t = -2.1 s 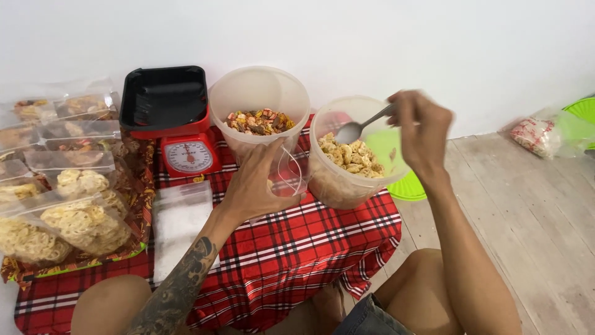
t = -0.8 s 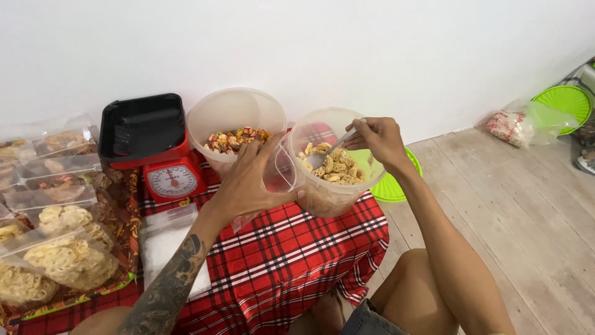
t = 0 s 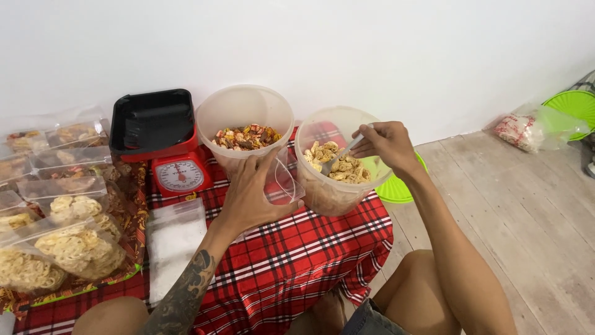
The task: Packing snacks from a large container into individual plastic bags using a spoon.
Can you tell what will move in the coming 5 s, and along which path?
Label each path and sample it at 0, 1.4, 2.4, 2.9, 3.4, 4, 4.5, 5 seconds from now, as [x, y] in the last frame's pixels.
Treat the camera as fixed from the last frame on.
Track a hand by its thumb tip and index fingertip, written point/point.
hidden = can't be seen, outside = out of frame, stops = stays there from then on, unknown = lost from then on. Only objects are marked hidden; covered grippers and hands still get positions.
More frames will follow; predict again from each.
metal spoon: [343, 153] [292, 167] [285, 171] [349, 129] [350, 145] [336, 155] [342, 153] [340, 147]
right hand: [364, 128]/[355, 136] [300, 157]/[295, 161] [286, 174]/[286, 177] [381, 104]/[371, 110] [367, 125]/[361, 134] [350, 129]/[345, 139] [367, 125]/[359, 132] [363, 124]/[354, 131]

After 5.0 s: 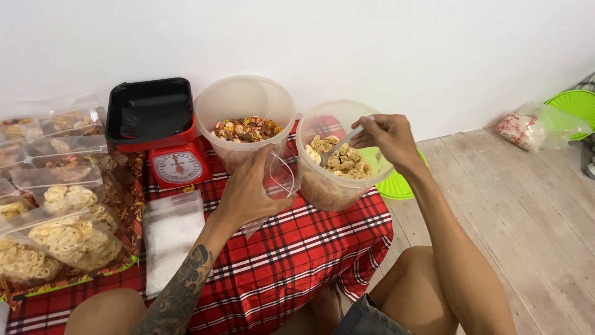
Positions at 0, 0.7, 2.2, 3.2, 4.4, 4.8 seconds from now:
metal spoon: [342, 142] [335, 146] [316, 145] [355, 152] [356, 157] [345, 151]
right hand: [366, 119]/[356, 126] [365, 115]/[354, 122] [354, 117]/[343, 118] [372, 120]/[365, 130] [365, 128]/[361, 139] [366, 123]/[358, 133]

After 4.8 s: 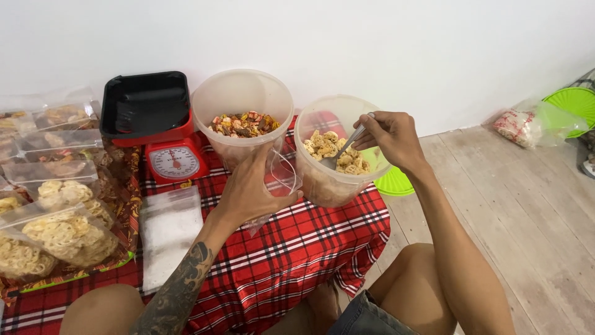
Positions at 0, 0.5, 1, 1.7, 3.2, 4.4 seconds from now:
metal spoon: [345, 147] [349, 136] [339, 135] [289, 154] [348, 142] [335, 142]
right hand: [366, 119]/[358, 128] [382, 111]/[370, 118] [371, 103]/[359, 111] [300, 143]/[293, 143] [364, 113]/[359, 122] [355, 114]/[347, 123]

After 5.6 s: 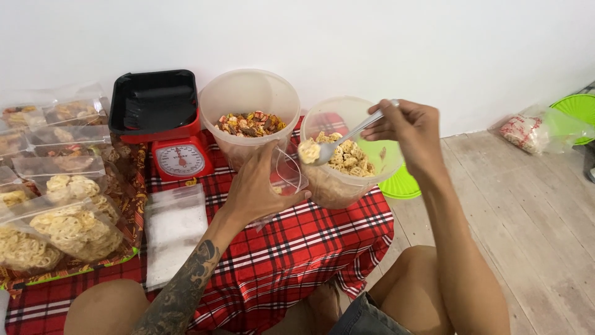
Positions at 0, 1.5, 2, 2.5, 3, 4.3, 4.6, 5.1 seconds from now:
metal spoon: [351, 134] [306, 149] [354, 125] [337, 142] [351, 150] [351, 135] [355, 132] [340, 137]
right hand: [385, 102]/[373, 109] [318, 135]/[311, 134] [385, 98]/[375, 100] [360, 118]/[351, 125] [370, 121]/[363, 128] [385, 109]/[372, 116] [386, 107]/[373, 113] [374, 107]/[362, 113]

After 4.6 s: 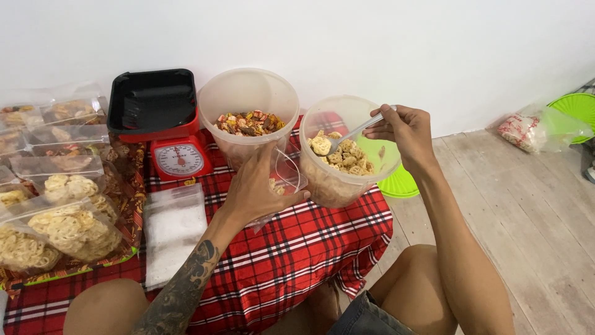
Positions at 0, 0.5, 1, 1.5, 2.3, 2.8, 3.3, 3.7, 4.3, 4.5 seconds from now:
metal spoon: [356, 131] [341, 137] [299, 160] [292, 166] [291, 166] [289, 164] [292, 167] [290, 167] [288, 169] [286, 172]
left hand: [309, 196]/[281, 140] [312, 193]/[282, 142] [310, 200]/[281, 153] [310, 202]/[280, 158] [309, 201]/[279, 157] [305, 200]/[276, 159] stops
right hand: [387, 106]/[374, 113] [375, 107]/[364, 113] [312, 143]/[307, 142] [306, 157]/[297, 154] [301, 164]/[291, 160] [293, 170]/[284, 171] [300, 168]/[290, 165] [295, 172]/[291, 173] [298, 172]/[291, 174] [293, 177]/[287, 182]

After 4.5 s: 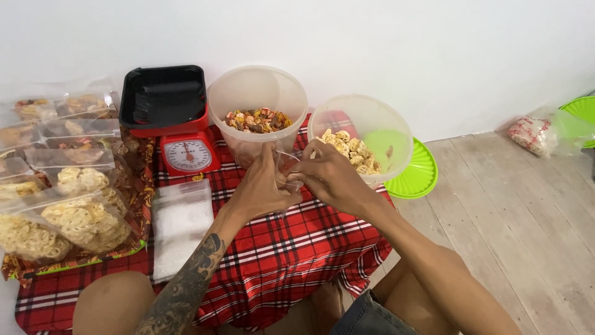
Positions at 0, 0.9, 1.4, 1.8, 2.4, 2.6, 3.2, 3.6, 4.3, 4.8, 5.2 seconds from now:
metal spoon: [293, 168] [303, 159] [308, 152] [300, 162] [361, 133] [362, 142] [370, 149] stops
clear zip bag: [287, 178] [289, 178] [293, 178] [292, 178] [288, 175] [285, 175] [288, 175] [268, 172] [257, 186] [248, 172] [267, 159]
left hand: [306, 198]/[280, 155] [307, 199]/[282, 153] [303, 200]/[283, 149] [304, 203]/[285, 150] [302, 195]/[280, 148] [303, 194]/[279, 148] [309, 188]/[278, 146] [305, 161]/[251, 131] [233, 165]/[215, 140] [252, 166]/[249, 155] [265, 161]/[261, 152]
right hand: [299, 174]/[293, 178] [314, 152]/[310, 154] [319, 150]/[314, 150] [307, 158]/[303, 161] [383, 105]/[375, 111] [380, 111]/[378, 117] [377, 119]/[382, 109] [295, 179]/[292, 175] [283, 179]/[280, 181] [276, 171]/[276, 160] [262, 165]/[268, 155]

